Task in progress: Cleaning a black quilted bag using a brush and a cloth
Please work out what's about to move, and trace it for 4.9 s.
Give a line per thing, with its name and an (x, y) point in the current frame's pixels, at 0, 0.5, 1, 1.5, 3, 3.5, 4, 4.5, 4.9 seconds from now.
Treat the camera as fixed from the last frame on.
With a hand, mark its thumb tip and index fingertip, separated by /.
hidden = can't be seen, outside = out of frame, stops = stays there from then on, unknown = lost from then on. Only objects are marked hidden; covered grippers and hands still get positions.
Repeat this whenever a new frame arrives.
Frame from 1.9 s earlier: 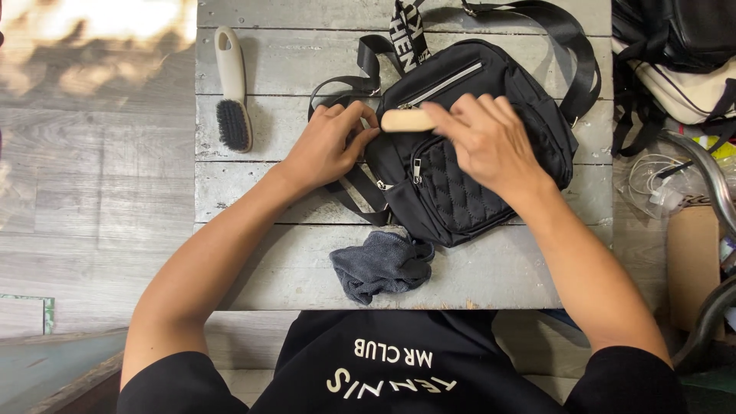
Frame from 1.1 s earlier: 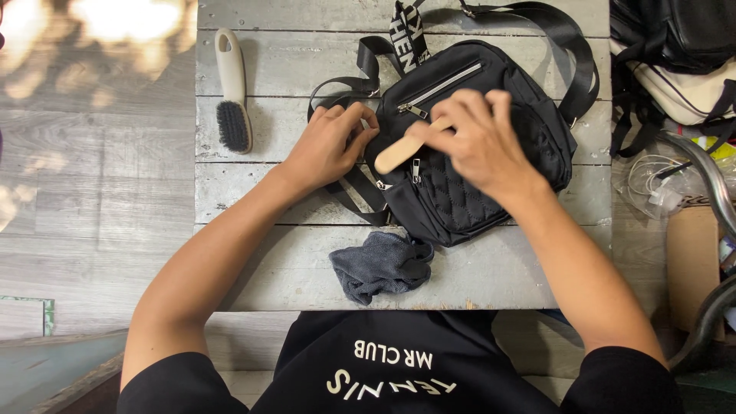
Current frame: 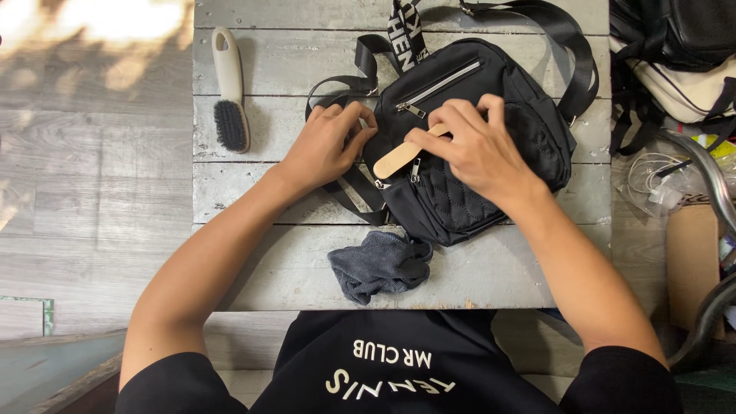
wooden brush: (413, 147) (424, 129) (448, 107) (422, 128) (431, 113) (407, 118) (428, 92) (459, 74) (454, 77)
left hand: (372, 133)/(372, 127) (372, 133)/(374, 127) (372, 130)/(370, 128) (373, 130)/(371, 126) (366, 125)/(369, 116) (370, 137)/(363, 116) (387, 153)/(360, 124) (389, 132)/(357, 140) (391, 128)/(358, 145)
right hand: (444, 131)/(413, 133) (453, 117)/(430, 118) (494, 102)/(456, 99) (477, 126)/(424, 118) (465, 107)/(436, 103) (428, 126)/(407, 119) (434, 109)/(439, 108) (459, 93)/(465, 74) (455, 89)/(462, 67)

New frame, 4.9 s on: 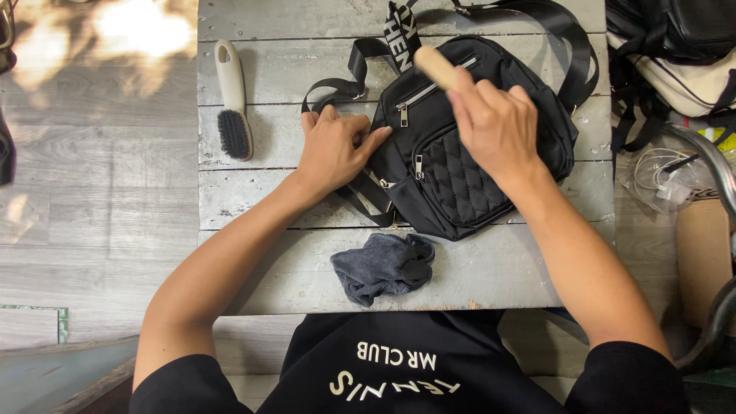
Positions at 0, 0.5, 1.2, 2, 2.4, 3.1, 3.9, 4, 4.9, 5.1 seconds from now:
wooden brush: (450, 79) (460, 77) (437, 98) (448, 87) (448, 86) (446, 89) (431, 106) (465, 77) (479, 77) (456, 87)
dark gray cloth: (382, 269) (382, 269) (382, 269) (385, 223) (278, 69) (313, 84) (304, 83) stops
left hand: (389, 131)/(357, 150) (379, 153)/(351, 167) (388, 147)/(357, 138) (385, 243)/(405, 207) (297, 92)/(301, 56) (346, 98)/(332, 85) (378, 134)/(365, 114) (378, 132)/(362, 117) (381, 119)/(358, 119) (378, 120)/(359, 119)
right hand: (450, 92)/(456, 70) (461, 93)/(464, 77) (439, 111)/(443, 88) (451, 101)/(458, 76) (453, 102)/(458, 77) (449, 104)/(456, 79) (437, 113)/(441, 90) (460, 91)/(474, 68) (482, 92)/(478, 76) (464, 95)/(461, 79)

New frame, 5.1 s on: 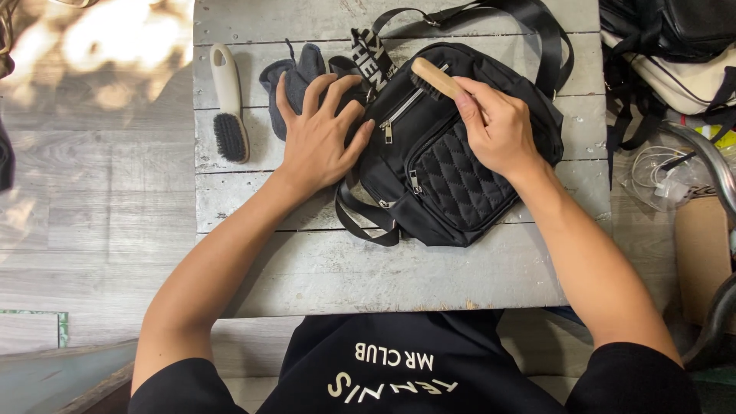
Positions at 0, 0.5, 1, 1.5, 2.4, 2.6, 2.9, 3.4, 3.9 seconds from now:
wooden brush: (450, 87) (424, 105) (418, 124) (444, 86) (429, 121) (453, 94) (440, 107) (456, 96) (435, 123)
left hand: (372, 122)/(354, 121) (373, 138)/(354, 139) (373, 131)/(353, 132) stops
right hand: (458, 95)/(455, 79) (431, 124)/(425, 85) (424, 136)/(405, 111) (447, 96)/(440, 66) (431, 135)/(415, 105) (458, 104)/(446, 75) (446, 111)/(425, 81) (454, 111)/(441, 84) (437, 135)/(422, 113)

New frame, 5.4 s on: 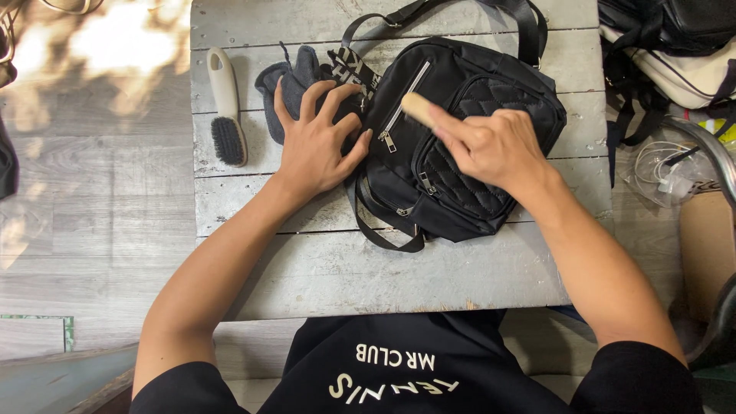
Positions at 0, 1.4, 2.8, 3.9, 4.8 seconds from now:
black quilted bag: (460, 138) (461, 138) (460, 138) (457, 153) (458, 151)
wooden brush: (438, 122) (431, 136) (472, 78) (481, 90) (423, 101)
right hand: (437, 131)/(425, 113) (430, 151)/(411, 126) (471, 83)/(468, 59) (477, 99)/(485, 66) (428, 122)/(414, 86)

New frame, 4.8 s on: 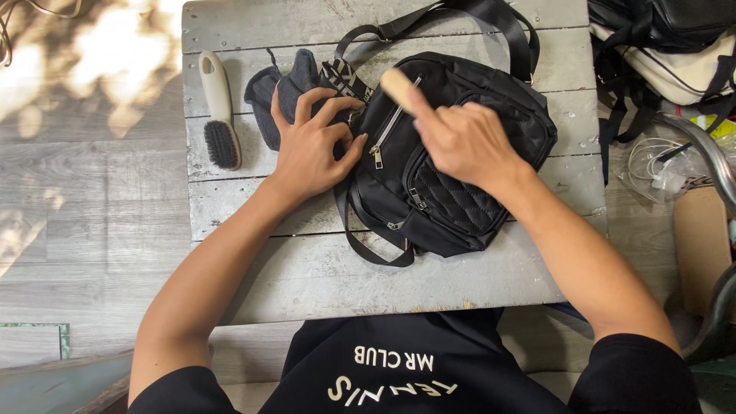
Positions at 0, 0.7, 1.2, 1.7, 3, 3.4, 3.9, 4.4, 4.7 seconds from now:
wooden brush: (415, 102) (401, 118) (411, 98) (397, 120) (461, 92) (464, 93) (429, 123) (441, 100) (440, 96)
left hand: (365, 135)/(345, 153) (363, 135)/(343, 153) (362, 136)/(342, 153) (363, 135)/(342, 152) (365, 136)/(343, 150) (363, 135)/(343, 152) (361, 132)/(342, 147) (335, 121)/(307, 77) (313, 103)/(301, 86)
right hand: (421, 124)/(406, 88) (410, 137)/(394, 109) (420, 116)/(404, 84) (404, 137)/(387, 109) (465, 103)/(456, 79) (466, 107)/(451, 81) (432, 138)/(413, 118) (449, 110)/(438, 88) (448, 109)/(445, 75)

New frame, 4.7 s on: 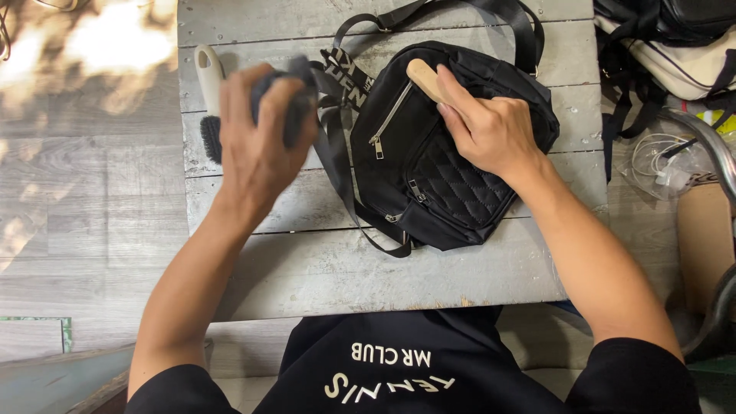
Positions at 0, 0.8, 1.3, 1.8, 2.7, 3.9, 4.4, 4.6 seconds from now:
black quilted bag: (451, 144) (450, 146) (449, 146) (452, 145) (450, 142) (441, 135) (439, 134) (419, 139)
wooden brush: (438, 92) (465, 59) (459, 61) (471, 55) (462, 57) (527, 26) (508, 77) (492, 116)
dark gray cloth: (283, 99) (392, 151) (415, 118) (367, 182) (352, 167) (333, 140) (331, 131) (320, 98)
left hand: (306, 100)/(293, 83) (401, 167)/(410, 150) (440, 98)/(457, 62) (377, 193)/(389, 174) (381, 149)/(368, 135) (386, 158)/(339, 143) (361, 155)/(331, 117) (344, 112)/(312, 83)
right hand: (446, 105)/(443, 70) (465, 79)/(467, 43) (467, 86)/(462, 47) (471, 78)/(472, 42) (465, 79)/(465, 43) (528, 44)/(540, 52) (495, 85)/(533, 103) (482, 130)/(524, 158)

